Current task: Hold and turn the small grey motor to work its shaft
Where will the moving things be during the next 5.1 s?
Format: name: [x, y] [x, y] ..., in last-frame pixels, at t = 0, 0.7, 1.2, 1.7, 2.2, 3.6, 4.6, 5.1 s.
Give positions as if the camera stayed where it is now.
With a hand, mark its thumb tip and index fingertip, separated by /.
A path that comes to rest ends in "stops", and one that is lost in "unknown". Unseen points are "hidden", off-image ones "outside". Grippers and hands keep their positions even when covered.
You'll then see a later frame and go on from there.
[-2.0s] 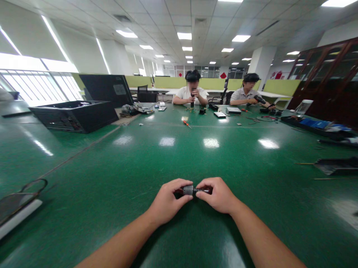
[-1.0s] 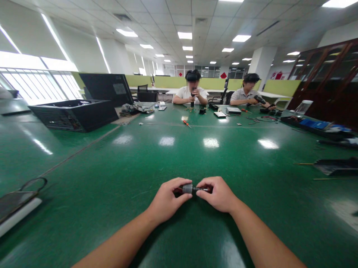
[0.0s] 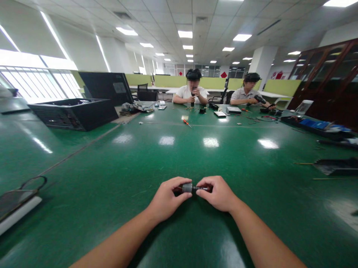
right hand: [198, 192]/[195, 192] [198, 192]/[196, 192] [199, 192]/[196, 192] [200, 192]/[197, 192] [200, 191]/[199, 190] [202, 190]/[201, 190] [204, 187]/[203, 188] [204, 187]/[204, 187]

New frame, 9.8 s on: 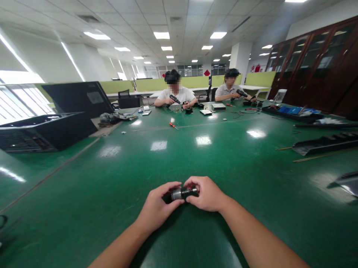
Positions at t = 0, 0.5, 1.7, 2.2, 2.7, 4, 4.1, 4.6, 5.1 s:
right hand: [189, 199]/[183, 190] [189, 198]/[183, 191] [187, 197]/[186, 196] [187, 197]/[187, 196] [187, 197]/[187, 196] [189, 195]/[189, 194] stops

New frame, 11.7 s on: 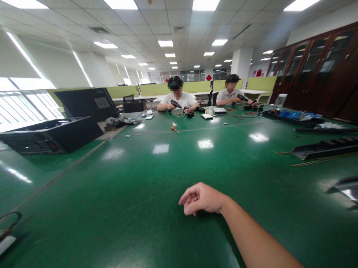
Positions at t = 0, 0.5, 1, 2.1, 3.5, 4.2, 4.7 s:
small grey motor with shaft: hidden [145, 207] [179, 195] stops
right hand: [185, 217]/[180, 206] [188, 200]/[185, 189] [194, 199]/[186, 189] [187, 198]/[186, 196] stops

